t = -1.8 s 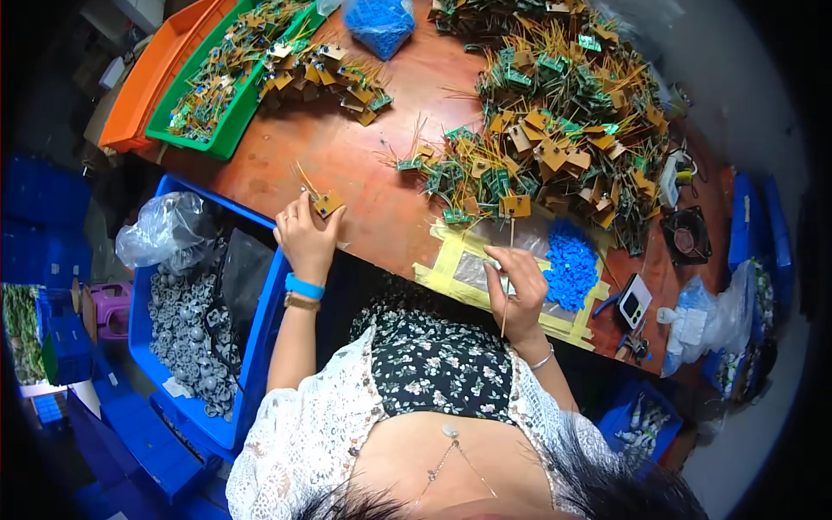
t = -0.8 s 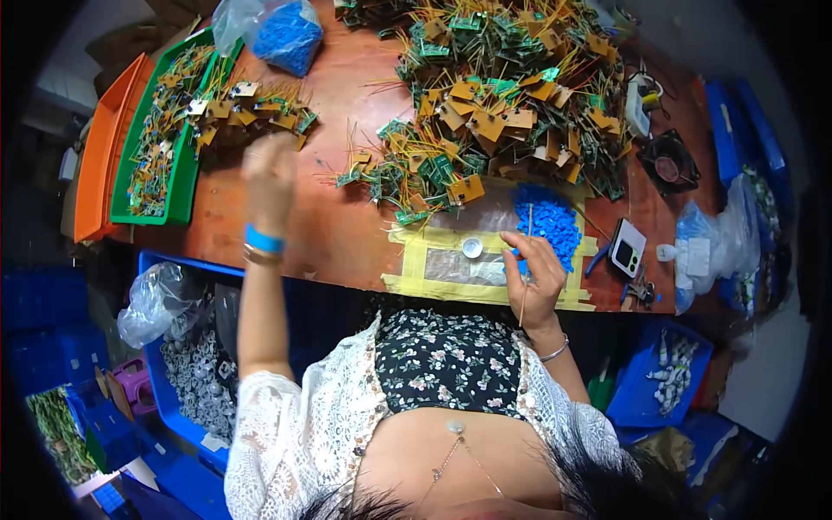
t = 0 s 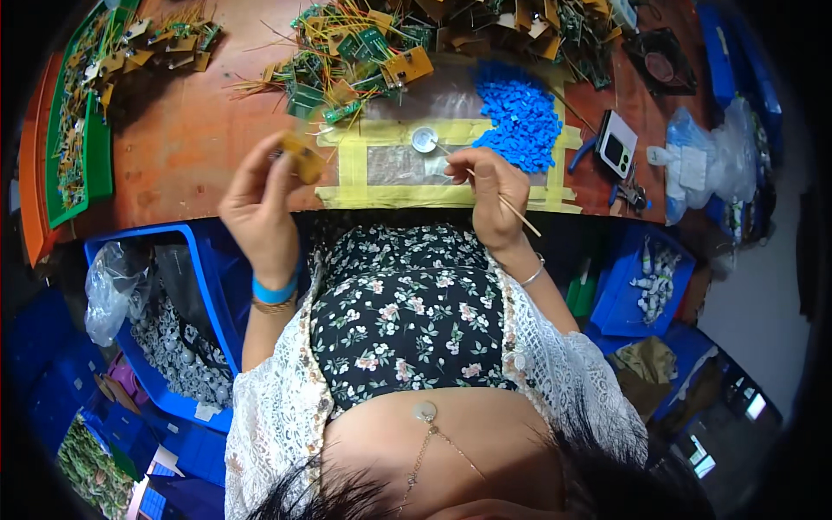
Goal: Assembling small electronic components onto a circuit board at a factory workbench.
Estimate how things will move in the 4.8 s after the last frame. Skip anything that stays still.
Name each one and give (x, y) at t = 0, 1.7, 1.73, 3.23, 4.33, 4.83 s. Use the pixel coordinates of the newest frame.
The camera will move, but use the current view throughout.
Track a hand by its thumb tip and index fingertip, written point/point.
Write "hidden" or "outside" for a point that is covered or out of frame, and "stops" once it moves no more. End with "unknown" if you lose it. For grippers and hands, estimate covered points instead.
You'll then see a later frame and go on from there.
thin wooden stick: (491, 192) (464, 203) (464, 203) (463, 167) (462, 178) (484, 167)
tan and green wired circuit board: (302, 157) (405, 158) (406, 158) (412, 164) (419, 177) (291, 176)
left hand: (283, 157)/(277, 133) (400, 177)/(395, 137) (400, 177)/(395, 137) (411, 176)/(412, 139) (409, 169)/(417, 149) (271, 172)/(276, 158)
right hand: (483, 159)/(454, 163) (430, 192)/(422, 180) (430, 192)/(423, 180) (432, 165)/(432, 152) (430, 166)/(433, 154) (447, 154)/(448, 136)

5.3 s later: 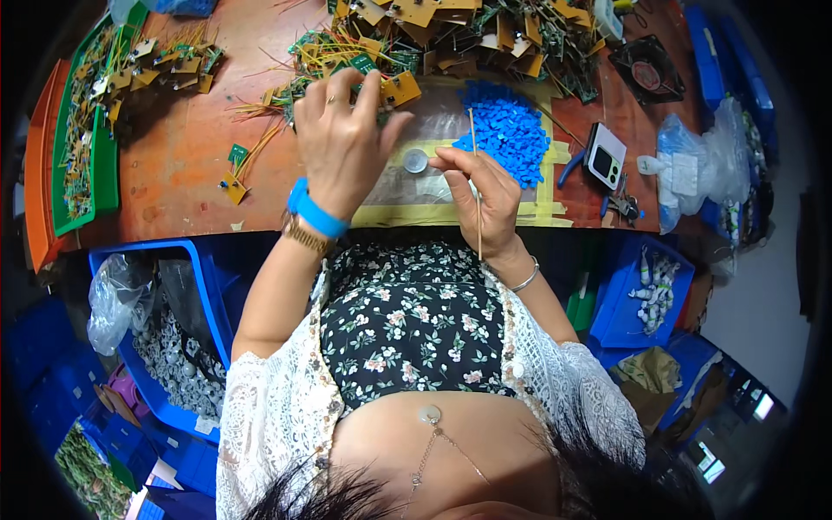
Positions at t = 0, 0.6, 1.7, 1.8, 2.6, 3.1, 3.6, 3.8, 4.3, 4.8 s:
thin wooden stick: (477, 186) (474, 198) (479, 197) (486, 201) (447, 216) (474, 161) (466, 218) (441, 189) (445, 189) (438, 195)
tan and green wired circuit board: hidden (334, 148) (363, 170) (371, 171) (393, 178) (392, 174) (403, 177) (406, 184) (408, 184) (407, 196)
left hand: (397, 109)/(383, 76) (327, 163)/(316, 122) (347, 172)/(347, 145) (361, 179)/(360, 154) (388, 193)/(389, 159) (383, 188)/(380, 152) (399, 190)/(399, 156) (404, 192)/(407, 160) (405, 191)/(409, 160) (393, 178)/(406, 166)
right hand: (448, 169)/(443, 150) (461, 171)/(439, 175) (466, 172)/(443, 178) (499, 183)/(449, 183) (428, 212)/(415, 199) (464, 148)/(462, 138) (425, 186)/(424, 178) (419, 178)/(415, 163) (421, 173)/(421, 161) (415, 182)/(412, 167)

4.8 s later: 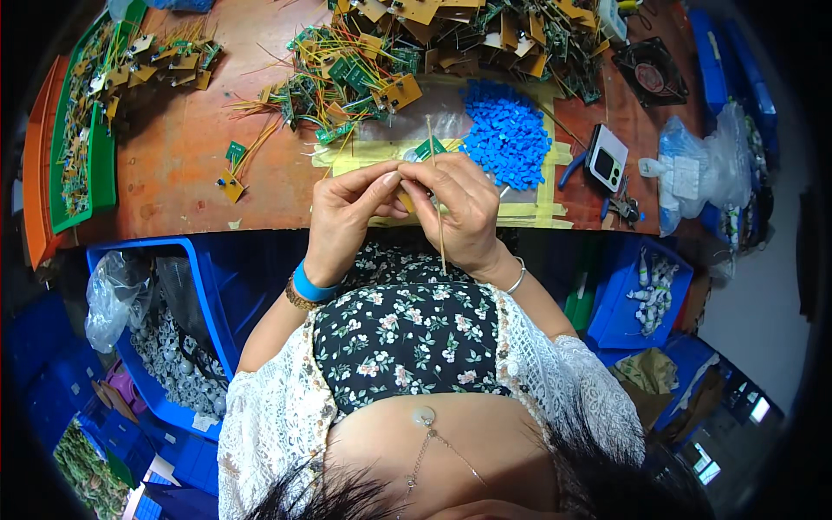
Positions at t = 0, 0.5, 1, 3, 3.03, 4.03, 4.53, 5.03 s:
thin wooden stick: (437, 195) (482, 179) (489, 191) (471, 196) (470, 196) (450, 204) (509, 162) (465, 167)
tan and green wired circuit board: (406, 196) (233, 187) stops
tan and green wired circuit board: hidden hidden hidden (360, 162) (361, 162) (391, 173) (384, 166) (390, 165)
left hand: (392, 177)/(405, 165) (219, 183)/(214, 169) (386, 111)/(390, 78) (344, 164)/(340, 138) (345, 164)/(340, 139) (384, 185)/(383, 150) (375, 178)/(370, 146) (381, 177)/(376, 144)
right hand: (414, 182)/(411, 167) (451, 159)/(452, 145) (462, 169)/(464, 156) (453, 168)/(439, 179) (452, 168)/(439, 179) (449, 185)/(412, 185) (495, 152)/(486, 144) (450, 158)/(452, 145)

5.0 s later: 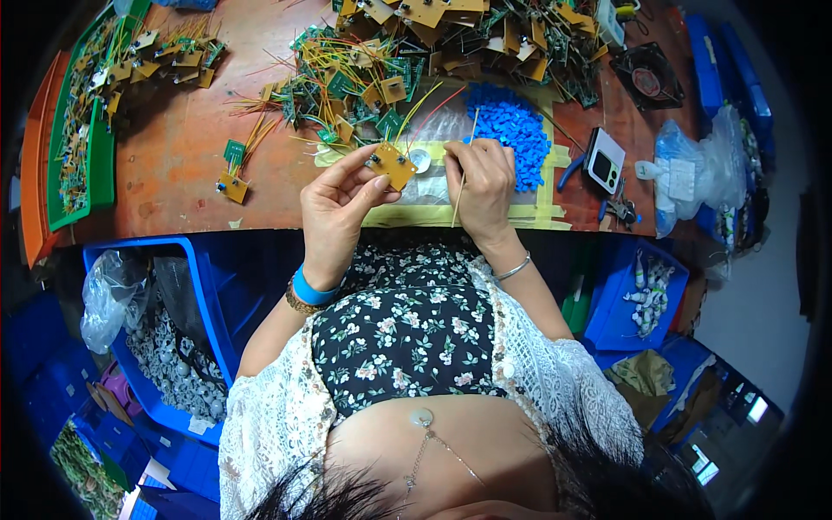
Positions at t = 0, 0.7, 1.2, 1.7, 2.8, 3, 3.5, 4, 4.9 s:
thin wooden stick: (465, 169) (471, 216) (452, 190) (447, 191) (478, 197) (481, 205) (468, 197) (464, 219) (501, 162)
tan and green wired circuit board: (393, 166) (400, 173) (403, 182) (404, 188) (224, 186) stops
tan and green wired circuit board: hidden hidden hidden hidden hidden (341, 172) (331, 182) (392, 179) (393, 175)
left hand: (384, 178)/(379, 146) (394, 186)/(391, 153) (401, 188)/(401, 157) (404, 188)/(405, 160) (383, 157)/(367, 130) (349, 166)/(343, 142) (319, 187)/(306, 162) (382, 189)/(379, 159) (385, 190)/(381, 154)
right hand: (450, 161)/(453, 147) (433, 175)/(440, 168) (420, 176)/(419, 163) (418, 177)/(416, 166) (460, 185)/(451, 153) (470, 186)/(445, 167) (449, 170)/(440, 181) (470, 208)/(426, 203) (485, 152)/(482, 145)

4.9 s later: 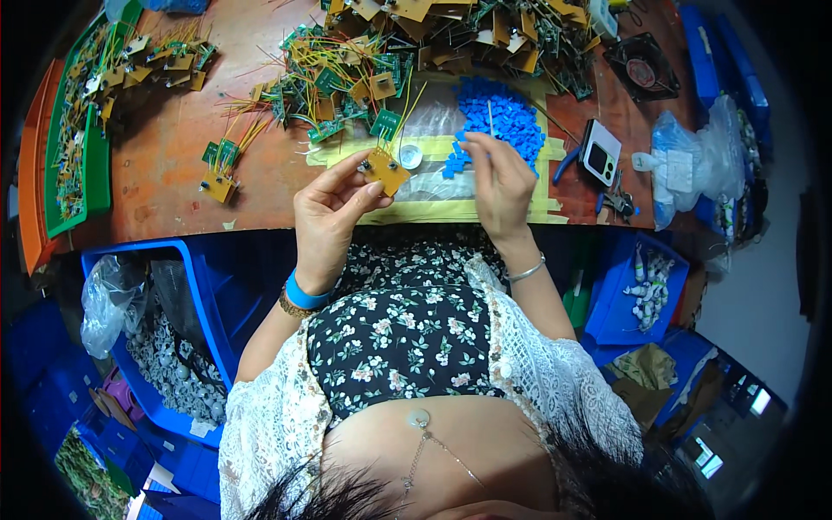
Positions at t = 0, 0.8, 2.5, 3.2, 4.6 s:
thin wooden stick: (494, 156) (474, 167) (436, 194) (474, 177) (476, 200)
tan and green wired circuit board: (385, 172) (390, 173) (400, 190) (217, 182) (217, 179)
small blue plastic cap: hidden (437, 153) (396, 176) hidden hidden
left hand: (378, 186)/(373, 151) (384, 185)/(379, 153) (394, 187)/(401, 162) (206, 186)/(201, 172) (326, 108)/(334, 84)
right hand: (478, 146)/(474, 139) (443, 159)/(448, 150) (411, 181)/(411, 167) (441, 165)/(443, 146) (466, 175)/(442, 166)

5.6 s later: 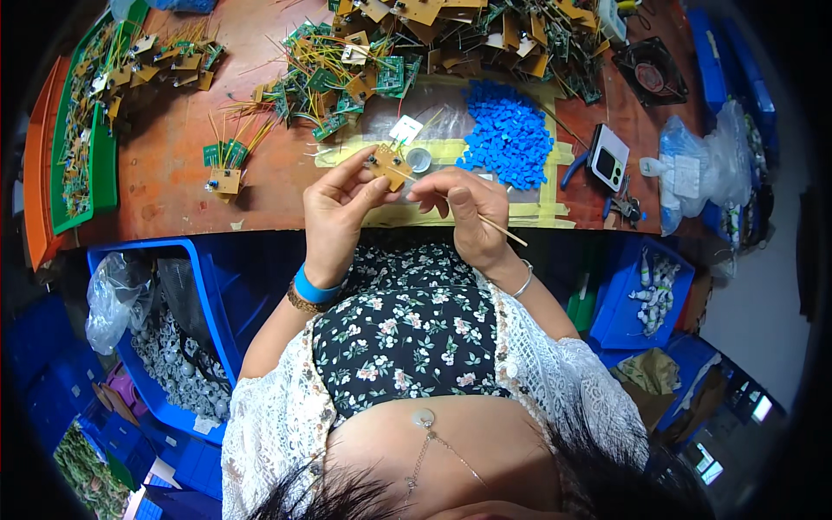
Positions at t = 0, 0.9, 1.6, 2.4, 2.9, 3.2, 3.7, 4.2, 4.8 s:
thin wooden stick: (460, 205) (526, 181) (479, 178) (446, 202) (449, 191) (445, 203) (481, 187) (482, 194) (482, 213)
tan and green wired circuit board: (389, 168) (381, 164) (391, 168) (405, 182) (409, 189) (408, 200) (215, 189) stops
left hand: (384, 180)/(379, 148) (380, 180)/(372, 142) (387, 182)/(379, 145) (407, 190)/(405, 156) (408, 190)/(409, 160) (398, 182)/(409, 165) (202, 194)/(197, 179) (393, 96)/(391, 66) (310, 105)/(307, 81)
right hand: (462, 191)/(418, 192) (504, 161)/(491, 156) (469, 166)/(466, 157) (418, 180)/(416, 165) (419, 178)/(419, 163) (418, 184)/(417, 173) (441, 173)/(445, 156) (444, 178)/(447, 163) (477, 194)/(437, 162)

